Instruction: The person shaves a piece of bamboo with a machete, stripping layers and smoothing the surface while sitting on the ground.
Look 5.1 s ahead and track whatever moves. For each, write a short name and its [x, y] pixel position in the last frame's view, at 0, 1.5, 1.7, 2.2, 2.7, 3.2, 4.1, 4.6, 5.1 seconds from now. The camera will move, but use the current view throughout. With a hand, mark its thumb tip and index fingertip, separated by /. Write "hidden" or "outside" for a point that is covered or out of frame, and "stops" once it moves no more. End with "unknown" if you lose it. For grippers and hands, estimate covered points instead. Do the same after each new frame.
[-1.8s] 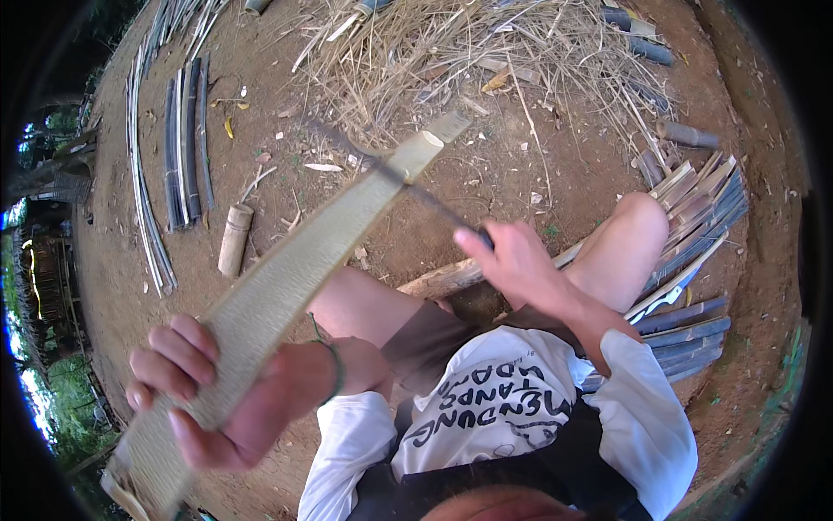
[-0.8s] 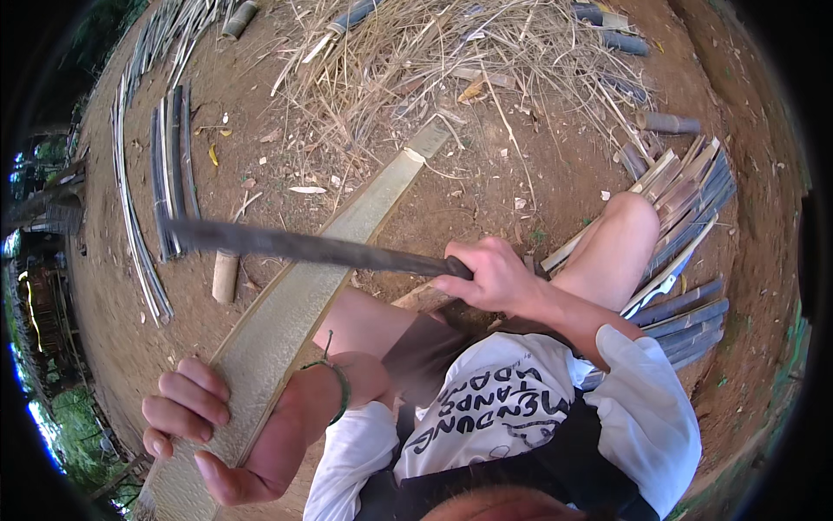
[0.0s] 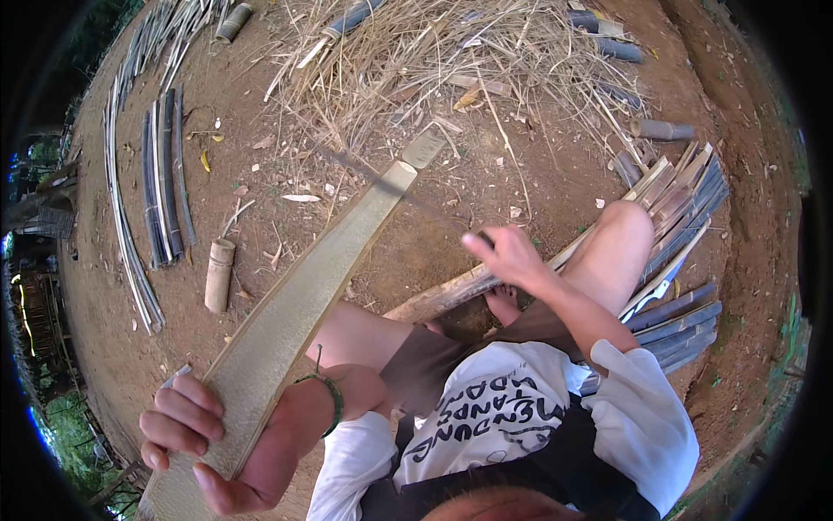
long split bamboo slat: [312, 284] [308, 265] [307, 263] [293, 263] [301, 265] [292, 264] [278, 286] [251, 273] [243, 272]
machete with wooden handle: [410, 198] [451, 165] [461, 169] [464, 163] [452, 165] [456, 168] [459, 164] [448, 169] [415, 130]
left hand: [210, 476]/[167, 456] [184, 456]/[139, 435] [174, 449]/[130, 429] [165, 437]/[125, 415] [171, 446]/[132, 426] [151, 422]/[114, 404] [170, 436]/[123, 412] [137, 490]/[97, 363] [104, 443]/[86, 366]
right hand: [468, 236]/[487, 246] [480, 202]/[500, 214] [486, 198]/[500, 202] [490, 181]/[506, 200] [477, 187]/[498, 204] [478, 192]/[493, 207] [480, 185]/[501, 197] [453, 186]/[466, 211] [403, 171]/[409, 198]

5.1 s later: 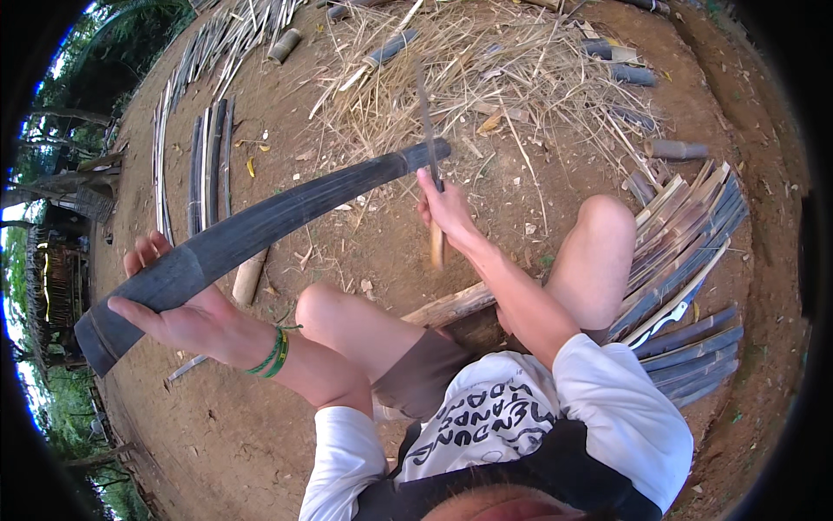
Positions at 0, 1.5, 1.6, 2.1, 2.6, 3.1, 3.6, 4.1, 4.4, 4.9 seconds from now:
long split bamboo slat: [273, 219] [297, 220] [299, 228] [299, 222] [311, 220] [314, 222] [301, 219] [275, 228] [281, 223] [283, 226]
machete with wooden handle: [429, 141] [460, 194] [438, 209] [456, 186] [477, 169] [461, 173] [487, 163] [408, 200] [446, 187] [421, 204]
left hand: [110, 317]/[123, 258] [147, 397]/[142, 321] [144, 399]/[129, 326] [138, 384]/[134, 322] [148, 385]/[140, 320] [145, 388]/[144, 332] [151, 391]/[143, 318] [156, 406]/[138, 298] stops
right hand: [419, 174]/[423, 200] [458, 208]/[465, 240] [444, 222]/[456, 251] [465, 196]/[477, 218] [487, 184]/[504, 211] [474, 190]/[496, 212] [502, 182]/[522, 204] [417, 223]/[434, 249] [453, 201]/[463, 233] [437, 224]/[450, 251]

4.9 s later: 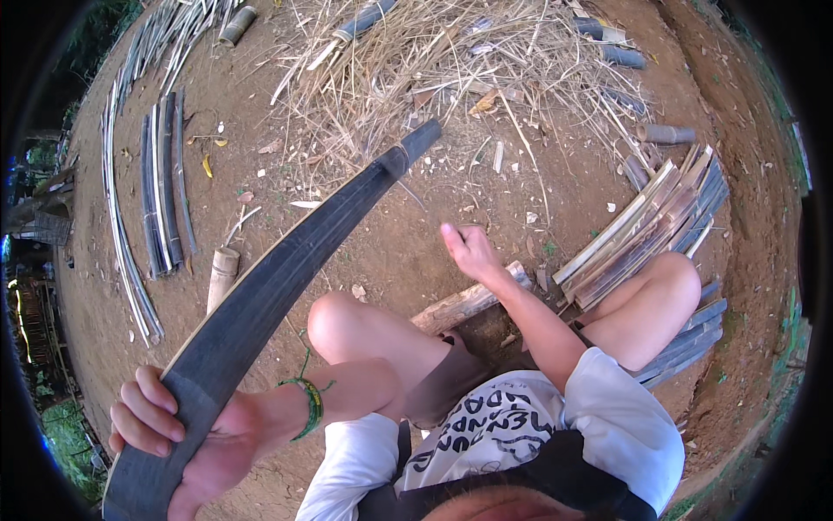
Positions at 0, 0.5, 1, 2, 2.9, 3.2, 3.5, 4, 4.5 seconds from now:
long split bamboo slat: [280, 274] [272, 279] [269, 271] [266, 280] [268, 277] [272, 279] [272, 280] [287, 287] [273, 329]
machete with wooden handle: [419, 202] [429, 200] [427, 197] [425, 205] [435, 209] [429, 228] [428, 224] [399, 214] [229, 294]
left hand: outside/[128, 447] outside/[126, 444] outside/[115, 412] outside/[134, 418] [175, 516]/[141, 426] outside/[142, 432] outside/[152, 434] outside/[183, 444] outside/[205, 472]
right hand: [443, 226]/[454, 251] [445, 219]/[454, 251] [436, 222]/[445, 251] [437, 225]/[438, 258] [438, 239]/[439, 263] [434, 248]/[440, 268] [432, 244]/[437, 268] [417, 248]/[432, 266] [370, 384]/[386, 356]

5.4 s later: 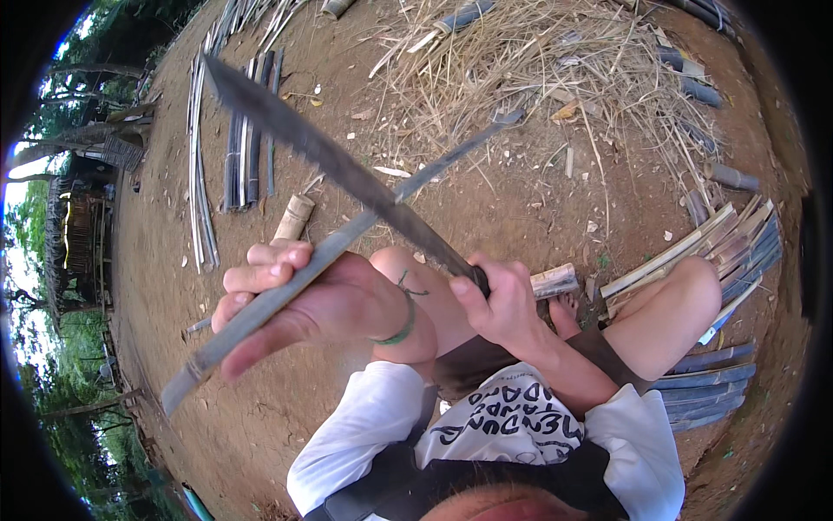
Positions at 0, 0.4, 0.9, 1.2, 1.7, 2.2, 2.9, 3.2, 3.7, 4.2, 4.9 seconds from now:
long split bamboo slat: [349, 232] [359, 216] [352, 223] [364, 213] [370, 202] [369, 193] [381, 177] [376, 176] [374, 164] [356, 169] [346, 172]
machete with wooden handle: [358, 186] [382, 176] [348, 206] [418, 165] [400, 173] [454, 167] [495, 146] [546, 149] [509, 162] [507, 145] [511, 143]
left hand: [233, 392]/[272, 306] [222, 373]/[268, 291] [218, 384]/[269, 302] [215, 364]/[249, 289] [216, 378]/[255, 294] [206, 372]/[247, 288] [198, 342]/[241, 257] [188, 333]/[237, 252] [176, 331]/[216, 254] [168, 310]/[215, 248] [168, 298]/[216, 241]
right hand: [445, 281]/[467, 277] [458, 277]/[481, 281] [458, 282]/[475, 287] [473, 252]/[488, 267] [475, 249]/[489, 259] [504, 220]/[512, 236] [517, 201]/[526, 225] [555, 180]/[560, 208] [525, 191]/[528, 218] [524, 196]/[531, 221] [527, 186]/[538, 209]

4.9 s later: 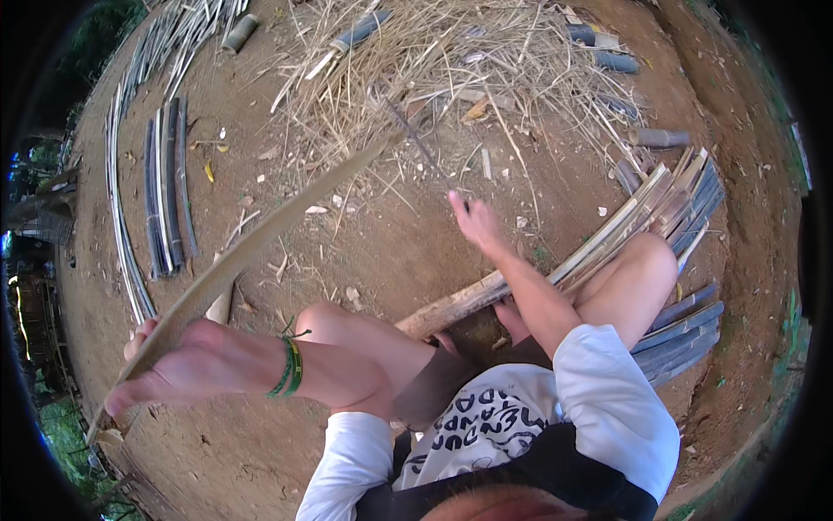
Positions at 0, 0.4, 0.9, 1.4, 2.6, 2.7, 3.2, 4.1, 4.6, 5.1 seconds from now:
long split bamboo slat: [250, 245] [254, 247] [259, 234] [252, 247] [236, 258] [235, 258] [238, 264] [242, 244] [271, 261] [255, 253]
machete with wooden handle: [427, 156] [406, 179] [460, 154] [439, 157] [377, 171] [376, 170] [384, 180] [437, 157] [417, 185] [446, 173]
left hand: [121, 422]/[143, 351] [124, 429]/[141, 354] [116, 418]/[135, 341] [119, 428]/[139, 350] [126, 406]/[129, 345] [127, 404]/[129, 345] [129, 404]/[132, 347] [125, 398]/[134, 336] [128, 451]/[134, 412] [124, 418]/[129, 362]
right hand: [450, 198]/[466, 218] [447, 208]/[460, 221] [481, 192]/[490, 210] [463, 190]/[477, 209] [413, 226]/[426, 245] [413, 227]/[426, 246] [435, 214]/[446, 235] [467, 202]/[477, 217] [451, 227]/[461, 239] [457, 207]/[470, 229]

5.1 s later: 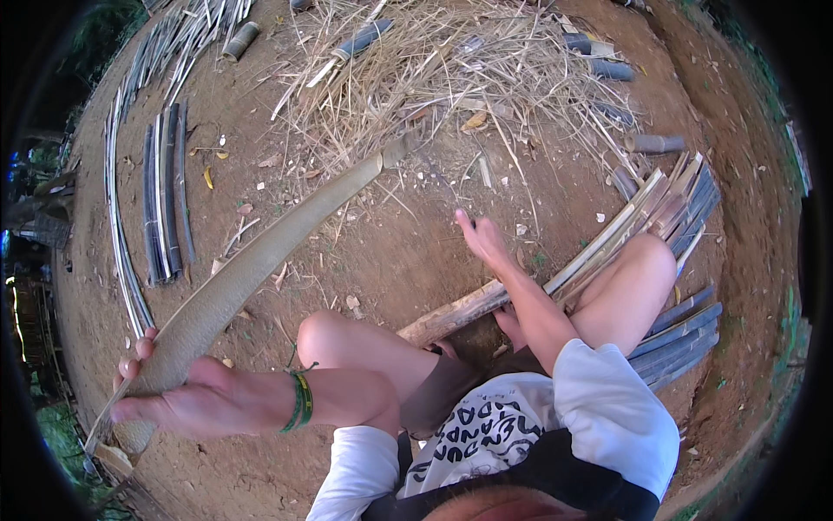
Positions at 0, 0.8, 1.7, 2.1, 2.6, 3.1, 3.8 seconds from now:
machete with wooden handle: [440, 182] [435, 174] [446, 169] [434, 173] [441, 166] [457, 175] [448, 159]
left hand: [123, 431]/[128, 373] [118, 426]/[127, 369] [118, 419]/[129, 360] [119, 419]/[130, 363] [116, 415]/[129, 358] [119, 408]/[129, 354] [117, 401]/[125, 349]
right hand: [452, 216]/[464, 237] [453, 202]/[468, 217] [465, 193]/[481, 209] [463, 197]/[478, 213] [467, 187]/[484, 204] [475, 199]/[488, 219] [462, 185]/[477, 202]

